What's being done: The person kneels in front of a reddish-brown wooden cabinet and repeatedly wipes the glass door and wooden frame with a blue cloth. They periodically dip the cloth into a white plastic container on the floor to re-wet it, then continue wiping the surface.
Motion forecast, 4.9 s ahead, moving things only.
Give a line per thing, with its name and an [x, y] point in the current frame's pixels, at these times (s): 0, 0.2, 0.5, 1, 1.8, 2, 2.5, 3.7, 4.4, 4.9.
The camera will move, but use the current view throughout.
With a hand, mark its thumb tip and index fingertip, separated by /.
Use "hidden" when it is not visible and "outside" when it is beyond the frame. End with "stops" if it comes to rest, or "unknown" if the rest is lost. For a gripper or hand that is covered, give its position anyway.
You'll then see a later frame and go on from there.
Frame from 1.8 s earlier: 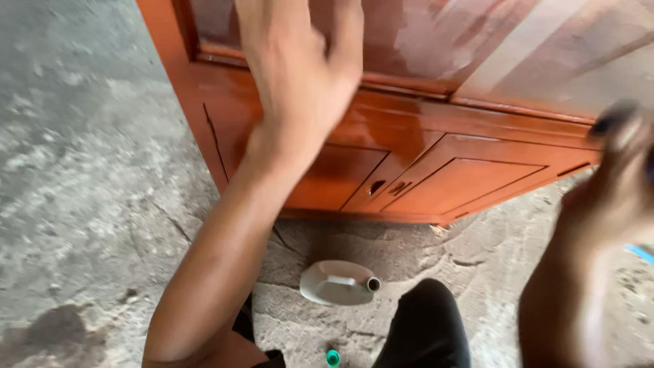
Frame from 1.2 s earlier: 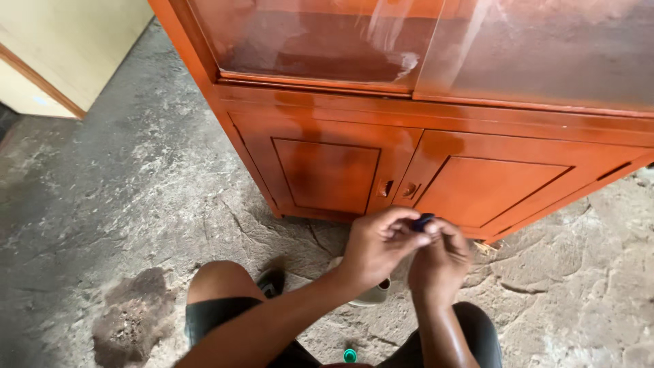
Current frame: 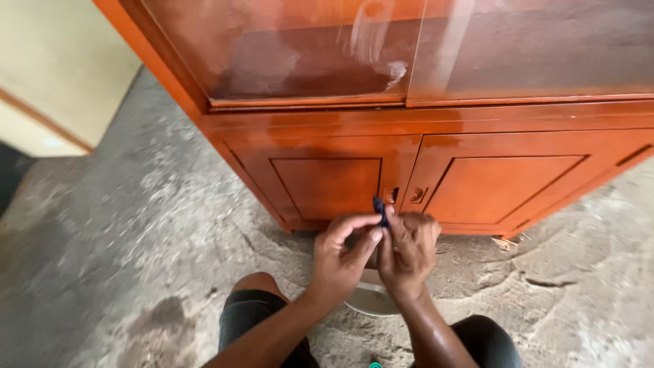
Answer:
small blue cloth: [380, 212] [391, 138] [416, 17] [357, 44] [369, 54] [417, 48] [415, 59] [416, 82] [410, 85] [376, 118]
left hand: [376, 232]/[376, 216] [348, 164]/[344, 141] [325, 48]/outside [274, 102]/[248, 53] [360, 66]/[363, 45] [402, 62]/[416, 47] [399, 77]/[419, 61] [396, 93]/[411, 80] [390, 89]/[395, 81] [375, 121]/[371, 111]
right hand: [376, 221]/[387, 203] [394, 151]/[402, 133] [404, 53]/[416, 23] [368, 43]/[357, 17] [388, 126]/[390, 107] [470, 123]/[465, 114] [503, 116]/[499, 106] [479, 118]/[473, 100] [491, 111]/[486, 94] [369, 142]/[396, 97]

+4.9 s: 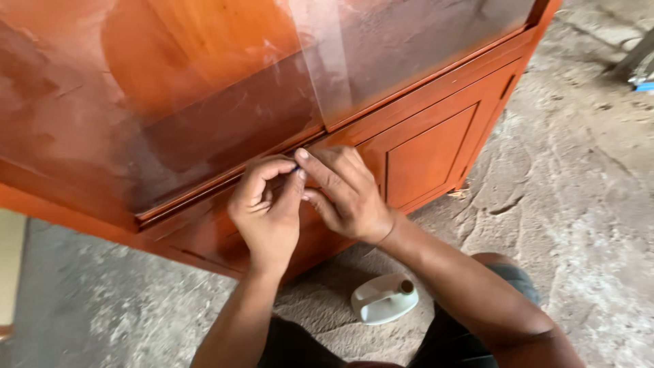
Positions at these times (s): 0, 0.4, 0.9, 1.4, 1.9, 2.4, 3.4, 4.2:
small blue cloth: [297, 167] [364, 123] hidden hidden hidden hidden outside outside
sliding glass door panel: [189, 92] [189, 92] [189, 92] [179, 85] [172, 93] [197, 92] [287, 54] [296, 42]
sliding glass door panel: [409, 46] [409, 46] [409, 46] [402, 24] [396, 4] [388, 14] [370, 20] [325, 30]
left hand: [298, 167]/[290, 162] [332, 146]/[322, 124] [153, 127]/[98, 110] [102, 152]/[8, 155] [105, 153]/[20, 161] [114, 147]/[36, 153] [195, 139]/[118, 121] [210, 128]/[141, 105]
right hand: [302, 188]/[305, 147] [374, 125]/[380, 102] outside unknown

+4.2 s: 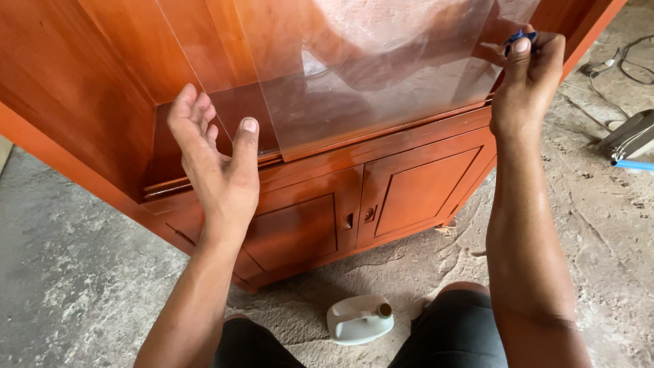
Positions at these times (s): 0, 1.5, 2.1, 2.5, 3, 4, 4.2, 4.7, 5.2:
small blue cloth: [521, 41] [527, 56] [561, 87] [516, 74] [467, 59] [505, 50] [506, 51] [512, 54] [402, 203]
sliding glass door panel: [337, 66] [329, 82] [338, 75] [339, 77] [327, 80] [400, 73] [400, 73] [415, 55] [415, 55]
sliding glass door panel: [383, 66] [341, 80] [341, 80] [335, 82] [309, 85] [363, 79] [358, 75] stops
left hand: [248, 125]/[192, 92] [234, 130]/[197, 98] [230, 116]/[206, 89] [200, 126]/[174, 99] [157, 126]/[150, 110] [292, 145]/[260, 124] [300, 160]/[271, 139] [381, 231]/[370, 207] [356, 284]/[351, 263]
right hand: [522, 40]/[523, 45] [530, 53]/[531, 61] [570, 78]/[552, 74] [487, 44]/[479, 47] [438, 67]/[439, 61] [488, 52]/[490, 50] [490, 53]/[491, 51] [497, 52]/[499, 45] [407, 205]/[397, 199]

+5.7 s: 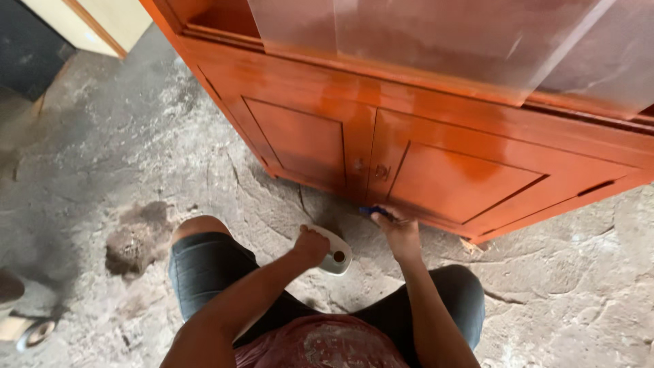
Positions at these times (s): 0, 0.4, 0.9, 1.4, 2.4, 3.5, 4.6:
small blue cloth: [373, 212] [373, 215] [403, 233] [428, 257] hidden outside outside
white plastic jug: [329, 251] [343, 240] [368, 243] [373, 251] [383, 250] outside outside
left hand: [321, 254]/[324, 242] [336, 245]/[335, 236] [363, 249]/[360, 243] [368, 258]/[370, 252] [467, 303]/[454, 311] outside outside
right hand: [376, 215]/[376, 205] [383, 222]/[380, 212] [408, 235]/[409, 234] [423, 260]/[425, 250] [446, 312]/[450, 312] outside outside

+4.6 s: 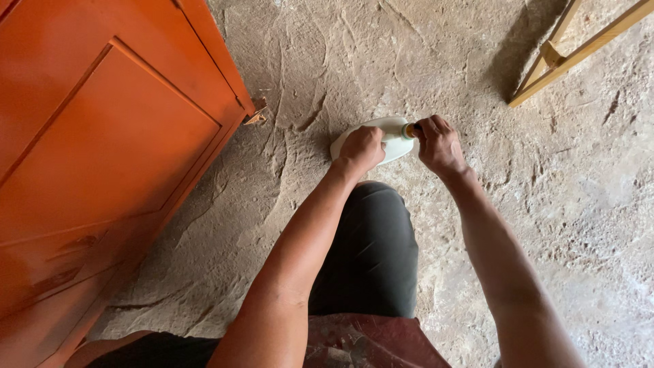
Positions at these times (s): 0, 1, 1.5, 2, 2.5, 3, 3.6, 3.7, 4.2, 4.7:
small blue cloth: [417, 129] [432, 141] [465, 108] outside hidden outside outside outside [176, 191] [202, 154]
white plastic jug: [376, 141] [329, 161] [290, 192] [268, 204] stops
left hand: [380, 143]/[381, 140] [324, 163]/[324, 158] [282, 191]/[288, 183] [274, 211]/[258, 184] [227, 248]/[211, 228] [235, 248]/[224, 228] [236, 248]/[228, 228] [238, 247]/[232, 230] [288, 283]/[287, 277] [296, 289]/[290, 293]
right hand: [416, 128]/[417, 129] [437, 143]/[435, 139] [467, 112]/[464, 109] outside unknown

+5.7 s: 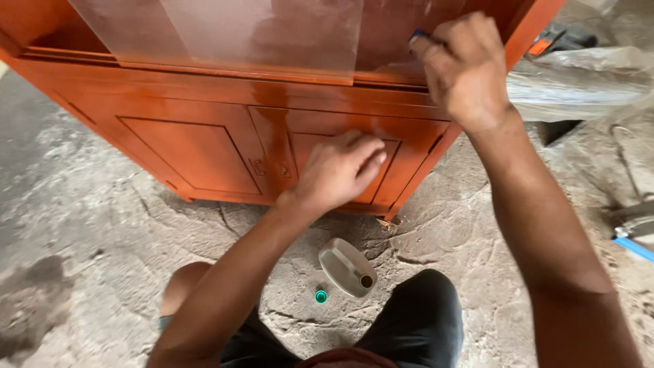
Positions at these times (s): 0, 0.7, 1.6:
small blue cloth: [420, 39] [429, 61] [456, 53]
left hand: [381, 158]/[378, 150] [377, 134]/[373, 129] [366, 105]/[361, 93]
right hand: [432, 62]/[421, 49] [433, 84]/[419, 61] [461, 60]/[457, 58]

